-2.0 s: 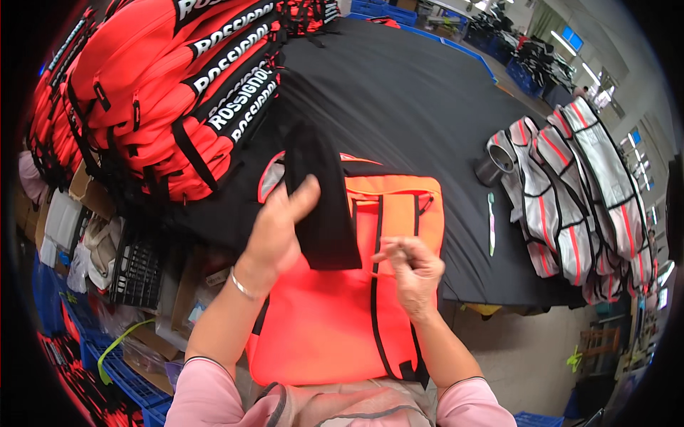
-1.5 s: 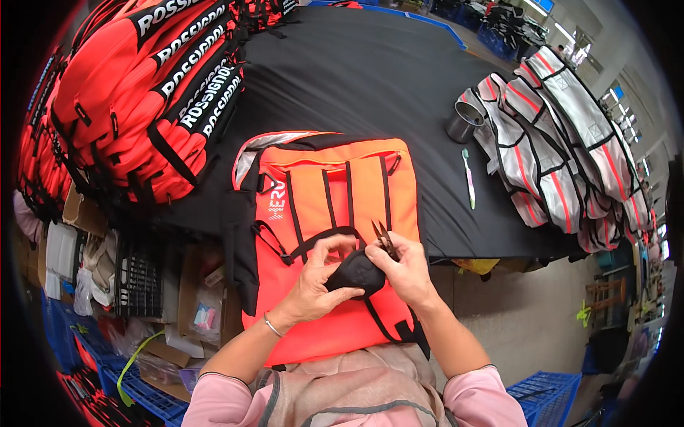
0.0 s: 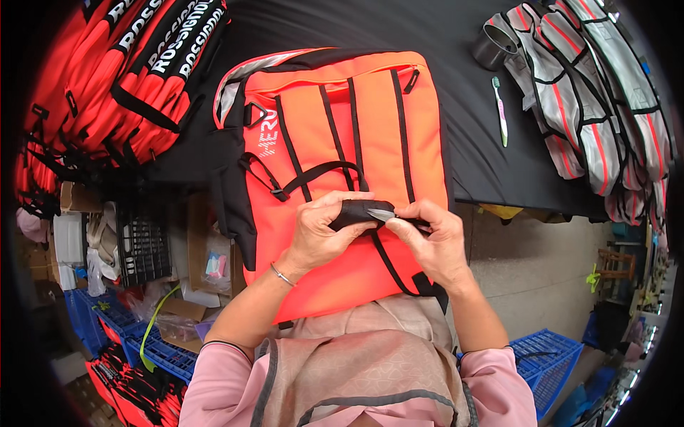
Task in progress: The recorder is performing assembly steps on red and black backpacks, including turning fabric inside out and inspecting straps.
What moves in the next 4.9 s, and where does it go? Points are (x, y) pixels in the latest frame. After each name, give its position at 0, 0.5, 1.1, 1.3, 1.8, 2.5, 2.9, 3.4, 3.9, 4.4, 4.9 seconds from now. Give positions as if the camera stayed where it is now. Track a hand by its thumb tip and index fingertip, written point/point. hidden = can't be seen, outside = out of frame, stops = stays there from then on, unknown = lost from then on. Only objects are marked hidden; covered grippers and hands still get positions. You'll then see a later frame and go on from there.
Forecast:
neon red and black HERO backpack: (337, 181) (334, 188) (334, 200) (334, 191) (328, 185) (331, 183) (339, 181) (339, 175) (333, 175) (332, 180) (333, 186)
thread snips with orange ribbon: (393, 218) (447, 210) (409, 204) (409, 212) (413, 221) (415, 219) (407, 223) (423, 221) (296, 109) (395, 147) (374, 210)
left hand: (370, 225)/(372, 206) (290, 290)/(321, 275) (348, 283)/(345, 278) (355, 285)/(352, 280) (355, 422)/(400, 411) outside (249, 225)/(275, 197) (323, 118)/(320, 108) (322, 133)/(307, 113) (349, 187)/(358, 202) (321, 176)/(361, 202)
right hand: (392, 221)/(403, 217) (424, 212)/(436, 196) (393, 220)/(395, 216) (385, 219)/(390, 217) (394, 225)/(403, 227) (396, 222)/(402, 220) (390, 227)/(397, 228) (406, 220)/(408, 218) (305, 112)/(307, 101) (372, 142)/(382, 138) (373, 216)/(382, 202)

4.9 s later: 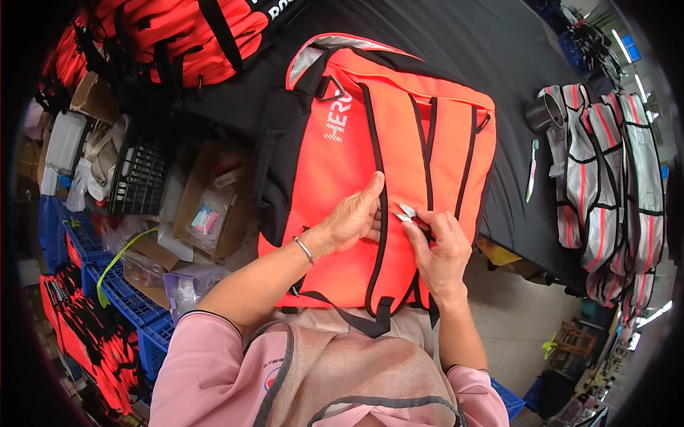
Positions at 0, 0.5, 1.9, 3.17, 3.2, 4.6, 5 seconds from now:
thread snips with orange ribbon: (413, 219) (448, 184) (374, 178) (378, 190) (378, 192) (310, 143) (315, 157)
left hand: (375, 170)/(397, 207) (389, 265)/(383, 247) (238, 305)/(247, 276) (289, 133)/(292, 148) (291, 137)/(292, 149) (301, 262)/(298, 239) (300, 260)/(296, 235)
right hand: (409, 224)/(423, 214) (419, 180)/(433, 161) (362, 176)/(368, 176) (369, 192)/(373, 188) (370, 193)/(373, 189) (292, 156)/(304, 166) (298, 166)/(314, 176)

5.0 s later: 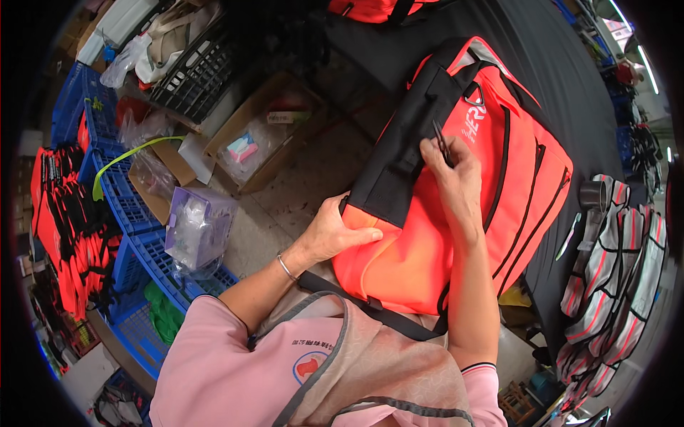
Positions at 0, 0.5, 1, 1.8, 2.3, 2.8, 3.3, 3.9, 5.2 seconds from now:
neon red and black HERO backpack: (456, 184) (460, 184) (456, 188) (445, 183) (445, 186) (443, 185) (437, 173) stops
thread snips with orange ribbon: (442, 145) (438, 159) (436, 181) (439, 175) (436, 171) (438, 170) (560, 266) (537, 254) (565, 263)
left hand: (378, 234)/(378, 207) (381, 233)/(376, 206) (373, 227)/(365, 179) (386, 121)/(389, 115) (390, 148)/(381, 132) (366, 143)/(366, 155) (398, 109)/(398, 102) (477, 217)/(505, 193) (525, 166)/(539, 132)
right hand: (424, 145)/(430, 160) (422, 159)/(432, 176) (427, 177)/(415, 183) (423, 166)/(413, 178) (421, 165)/(413, 179) (420, 166)/(414, 181) (556, 254)/(544, 253) (537, 246)/(527, 247) (550, 233)/(557, 237)

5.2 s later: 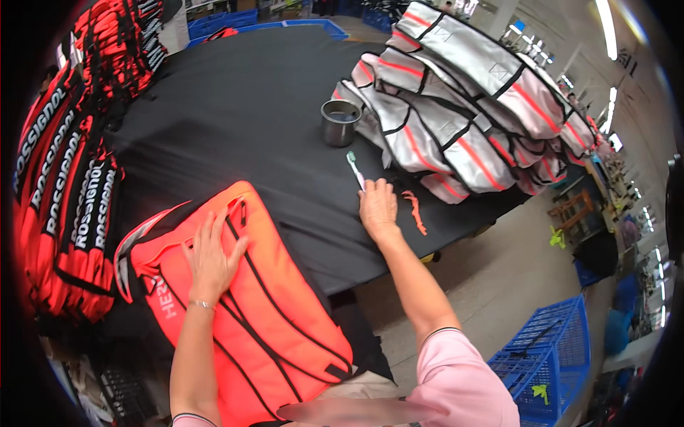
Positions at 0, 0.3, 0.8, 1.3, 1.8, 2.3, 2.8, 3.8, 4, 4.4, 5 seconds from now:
white and green toothbrush: (358, 175) (361, 136) (347, 113) (360, 122) (297, 129) (207, 212) (230, 207) (223, 212) (227, 211) (202, 231) (168, 252)
left hand: (243, 241)/(218, 208) (256, 272)/(235, 236) unknown
right hand: (363, 194)/(371, 185) (376, 160)/(376, 152) (364, 115)/(363, 113) (377, 123)/(377, 123) (340, 134)/(335, 130) (250, 193)/(250, 189) (275, 191)/(275, 187) (276, 188)/(277, 184) (274, 194)/(274, 189) (241, 217)/(243, 212) (202, 237)/(202, 231)

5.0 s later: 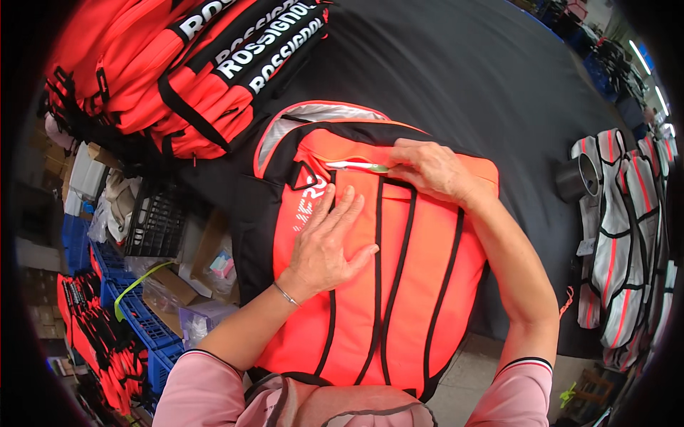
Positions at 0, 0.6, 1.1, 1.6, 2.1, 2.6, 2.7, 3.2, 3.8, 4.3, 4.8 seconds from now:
white and green toothbrush: (360, 165) (383, 169) (346, 175) (411, 170) (378, 169) (414, 175) (428, 178) (414, 183) (374, 161) (394, 165) (511, 203)
left hand: (369, 248)/(361, 198) (369, 252)/(359, 205) (370, 252)/(363, 204) (366, 249)/(359, 207) (369, 252)/(360, 207) (365, 251)/(358, 208) (365, 250)/(359, 208) (365, 249)/(361, 209) (371, 250)/(366, 212) (366, 249)/(362, 213) (339, 231)/(343, 202)
right hand: (399, 172)/(402, 165) (410, 176)/(410, 168) (388, 174)/(387, 166) (443, 174)/(448, 169) (405, 173)/(411, 165) (451, 177)/(454, 172) (459, 178)/(463, 173) (441, 182)/(448, 175) (407, 163)/(408, 156) (424, 164)/(429, 158) (532, 240)/(537, 236)

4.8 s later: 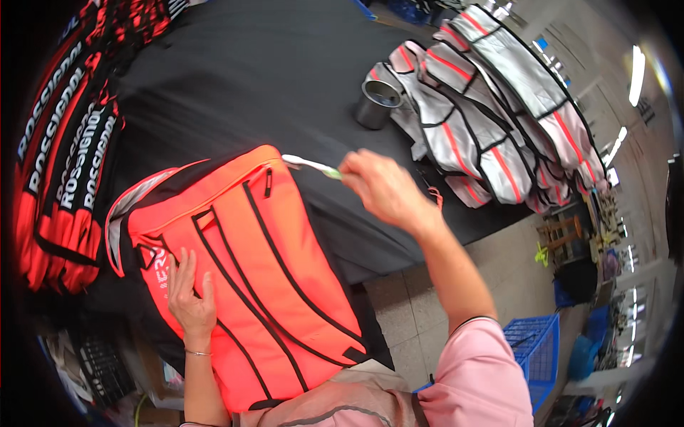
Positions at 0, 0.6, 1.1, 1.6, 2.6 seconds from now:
neon red and black HERO backpack: (246, 280) (246, 280) (238, 286) (205, 257) (276, 274)
white and green toothbrush: (315, 167) (397, 160) stops
left hand: (205, 276)/(193, 252) (213, 289)/(199, 261) (169, 325)/(139, 320) (98, 359)/(96, 341) (161, 314)/(150, 299)
right hand: (351, 181)/(353, 175) (388, 188)/(391, 179) (307, 231)/(321, 222) (454, 209)/(444, 171) (393, 233)/(396, 226)

